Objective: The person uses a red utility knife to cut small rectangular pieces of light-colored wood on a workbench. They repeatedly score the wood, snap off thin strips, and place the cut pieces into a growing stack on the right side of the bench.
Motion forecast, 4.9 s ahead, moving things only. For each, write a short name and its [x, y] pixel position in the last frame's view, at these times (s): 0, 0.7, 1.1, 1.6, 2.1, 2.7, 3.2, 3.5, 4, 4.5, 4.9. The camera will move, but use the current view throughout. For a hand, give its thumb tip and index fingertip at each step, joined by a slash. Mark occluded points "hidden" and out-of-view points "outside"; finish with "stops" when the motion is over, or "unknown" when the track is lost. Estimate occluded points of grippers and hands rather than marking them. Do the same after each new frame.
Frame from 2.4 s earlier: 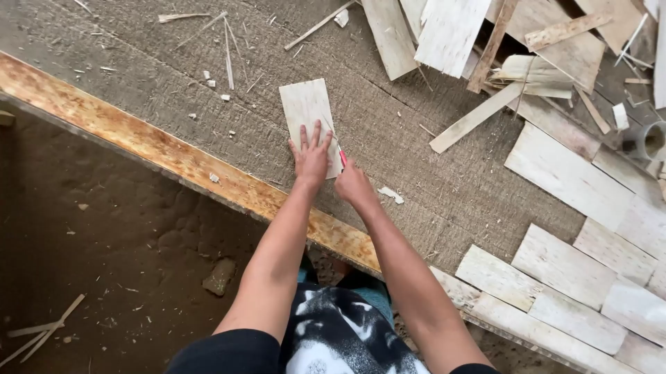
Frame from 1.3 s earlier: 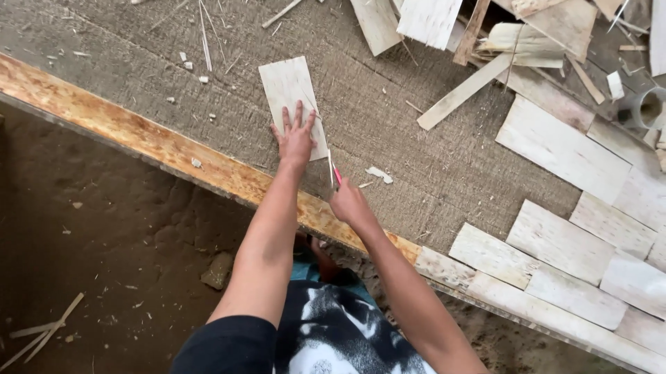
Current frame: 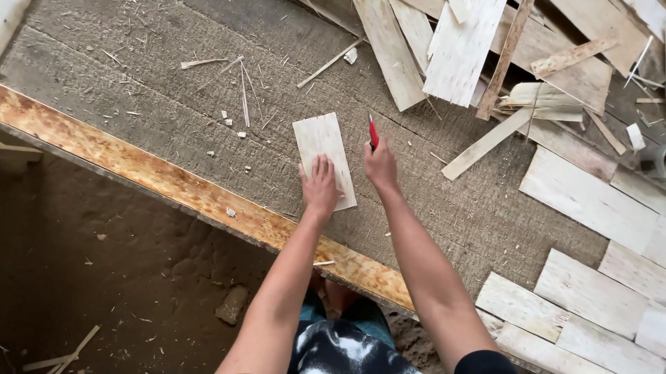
red utility knife: [374, 135] [359, 133] [351, 138] [374, 117] [344, 122] [342, 135] [346, 156] [351, 172] [376, 222] [366, 190] [367, 197]
left hand: [344, 199]/[331, 162] [334, 174]/[335, 127] [333, 175]/[334, 129] [332, 174]/[333, 128] [332, 174]/[333, 128] [329, 173]/[331, 129] [331, 172]/[331, 126] [332, 171]/[331, 125] [331, 170]/[322, 130] [308, 192]/[308, 184] [291, 182]/[295, 176]
right hand: [362, 147]/[369, 150] [361, 145]/[359, 136] [360, 155]/[354, 142] [366, 126]/[373, 121] [338, 137]/[347, 134] [336, 156]/[352, 141] [340, 177]/[349, 172] [346, 196]/[353, 191] [366, 238]/[371, 241] [350, 208]/[360, 207] [351, 209]/[355, 202]

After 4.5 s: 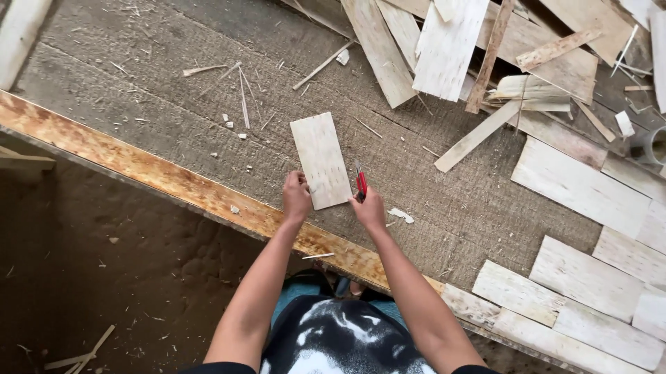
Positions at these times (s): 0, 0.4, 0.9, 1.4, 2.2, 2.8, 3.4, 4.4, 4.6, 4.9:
small rectangular wood veneer piece: [322, 161] [323, 162] [366, 143] [323, 173] [327, 167] stops
red utility knife: [361, 184] [362, 190] [362, 194] [402, 192] [355, 141] [345, 133] [344, 141] [351, 167] [352, 173] [354, 181]
left hand: [307, 187]/[306, 180] [290, 178]/[294, 173] [331, 170]/[323, 167] [303, 131]/[299, 130] [330, 180]/[324, 140] [332, 183]/[325, 138] [331, 181]/[324, 137] [339, 189]/[339, 158] stops
right hand: [347, 202]/[356, 200] [348, 202]/[352, 196] [344, 196]/[351, 191] [403, 183]/[396, 186] [347, 154]/[355, 153] [339, 149]/[349, 147] [340, 156]/[349, 152] [346, 184]/[355, 179] [347, 191]/[356, 186] [350, 200]/[358, 196]

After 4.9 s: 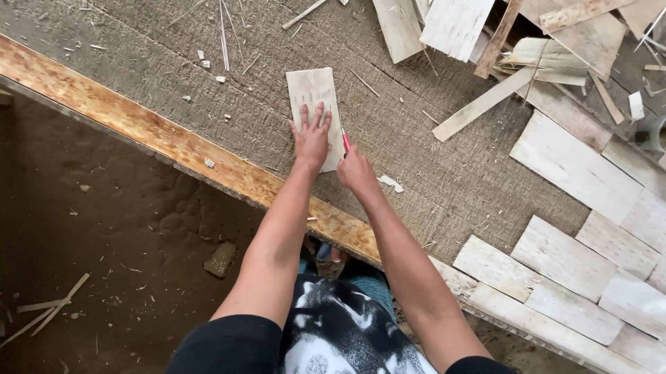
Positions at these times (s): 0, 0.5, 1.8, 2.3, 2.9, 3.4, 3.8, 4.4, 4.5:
small rectangular wood veneer piece: [315, 119] [315, 117] [391, 161] [535, 219] [545, 216] [564, 204] [557, 203] [560, 198] [543, 193]
red utility knife: [346, 142] [350, 165] [449, 236] [574, 273] [586, 249] [604, 232] [600, 228] [577, 221] [565, 209]
left hand: [328, 149]/[329, 115] [328, 146]/[329, 113] [388, 129]/[388, 128] [501, 167]/[509, 174] [518, 203]/[516, 188] [537, 187]/[531, 173] [524, 189]/[521, 179] [519, 217]/[516, 205] [508, 225]/[504, 212]
right hand: [339, 163]/[348, 160] [339, 184]/[348, 182] [451, 222]/[429, 217] [568, 256]/[560, 255] [573, 245]/[572, 243] [592, 230]/[588, 227] [587, 227]/[584, 223] [566, 211]/[563, 210] [550, 203]/[548, 204]

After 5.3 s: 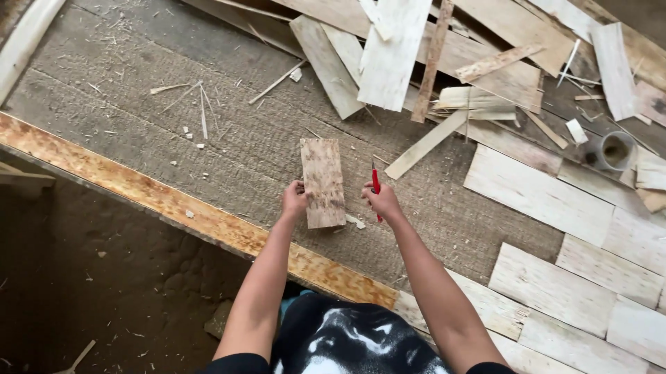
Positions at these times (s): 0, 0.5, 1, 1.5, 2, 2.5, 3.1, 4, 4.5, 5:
small rectangular wood veneer piece: [323, 183] [311, 175] stops
red utility knife: [376, 185] [338, 147] [319, 135] [318, 135] [319, 137] [320, 145] [322, 164] [323, 169] [325, 189] [325, 190]
left hand: [312, 191]/[307, 185] [311, 172]/[306, 153] [319, 182]/[318, 150] [313, 179]/[317, 150] [313, 178]/[317, 150] [315, 179]/[318, 149] [317, 182]/[318, 150] [313, 183]/[325, 162] [316, 186]/[325, 162] [311, 201]/[327, 180]
right hand: [359, 192]/[363, 187] [329, 161]/[337, 158] [314, 149]/[320, 131] [309, 147]/[320, 131] [309, 151]/[319, 133] [310, 159]/[319, 138] [316, 178]/[323, 159] [312, 182]/[324, 161] [316, 201]/[328, 182] [316, 203]/[325, 185]

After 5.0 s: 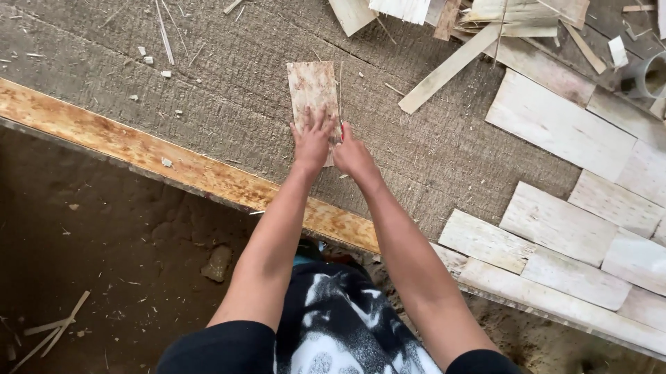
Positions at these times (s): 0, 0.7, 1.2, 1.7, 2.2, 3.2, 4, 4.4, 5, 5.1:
red utility knife: [342, 133] [344, 162] [350, 182] [360, 144] [341, 74] [337, 81] [339, 109] [343, 128] [349, 164] [350, 170]
left hand: [319, 145]/[336, 119] [324, 149]/[335, 119] [326, 145]/[334, 114] [325, 147]/[330, 112] [338, 152]/[332, 107] [333, 152]/[330, 97] [334, 133]/[329, 97] [331, 147]/[329, 96] stops
right hand: [333, 150]/[340, 127] [339, 181]/[344, 154] [343, 198]/[349, 173] [350, 154]/[357, 145] [328, 91]/[342, 72] [321, 96]/[336, 87] [330, 125]/[337, 113] [331, 144]/[341, 131] [339, 180]/[345, 167] [340, 186]/[346, 172]

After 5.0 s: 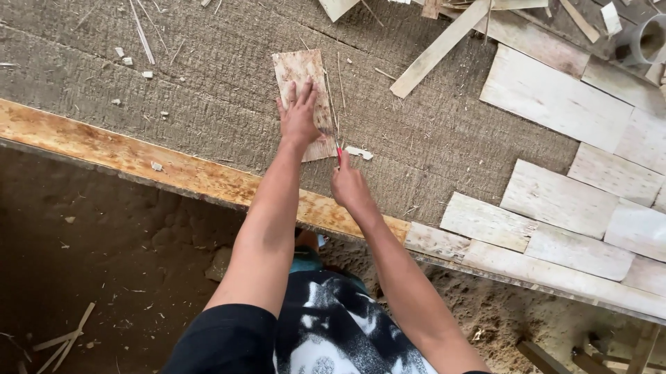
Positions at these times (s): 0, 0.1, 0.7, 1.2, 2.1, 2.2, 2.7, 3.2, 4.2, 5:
small rectangular wood veneer piece: [305, 105] [305, 105] [306, 104] [307, 104] [296, 114] [300, 127] [278, 123] [225, 80] stops
red utility knife: [340, 156] [342, 162] [367, 168] [351, 141] [372, 129] [372, 128] [334, 116] [283, 76] [211, 24] [233, 67]
left hand: [323, 140]/[316, 87] [324, 138]/[316, 86] [318, 138]/[315, 98] [312, 163]/[304, 128] [275, 109]/[282, 108] [260, 85]/[262, 76] [236, 63]/[212, 32] [220, 93]/[192, 68] [241, 109]/[227, 61] [238, 106]/[230, 59]
right hand: [331, 173]/[337, 159] [332, 180]/[338, 165] [356, 180]/[360, 189] [337, 156]/[345, 152] [348, 143]/[359, 135] [344, 152]/[360, 139] [316, 138]/[326, 129] [265, 96]/[277, 94] [202, 51]/[218, 40] [227, 89]/[237, 77]

